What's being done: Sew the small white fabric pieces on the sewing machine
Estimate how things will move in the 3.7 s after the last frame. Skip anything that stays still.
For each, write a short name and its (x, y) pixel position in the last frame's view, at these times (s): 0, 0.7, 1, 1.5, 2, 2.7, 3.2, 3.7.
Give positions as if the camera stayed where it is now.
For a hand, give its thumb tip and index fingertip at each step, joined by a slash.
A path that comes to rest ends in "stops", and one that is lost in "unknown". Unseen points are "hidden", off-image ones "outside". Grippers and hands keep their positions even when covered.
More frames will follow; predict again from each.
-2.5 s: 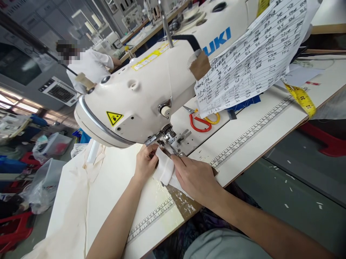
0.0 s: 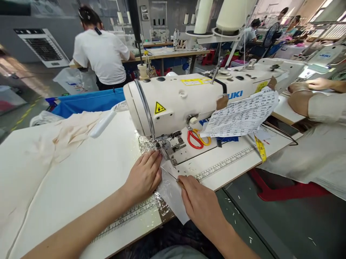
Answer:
small white fabric piece: (170, 187) (164, 180) (161, 175) (161, 172) (152, 157) (150, 153) (147, 149) (145, 146)
wooden-handled awl: (175, 178) (170, 178) (168, 174) (172, 180) (191, 186) (194, 186) (181, 188) (161, 164)
right hand: (186, 187)/(177, 181) (178, 184)/(170, 178) (176, 179)/(168, 174) (178, 185)/(170, 182) (190, 187)/(183, 183) (190, 188)/(185, 181) (178, 186)/(170, 180) (163, 175)/(159, 170)

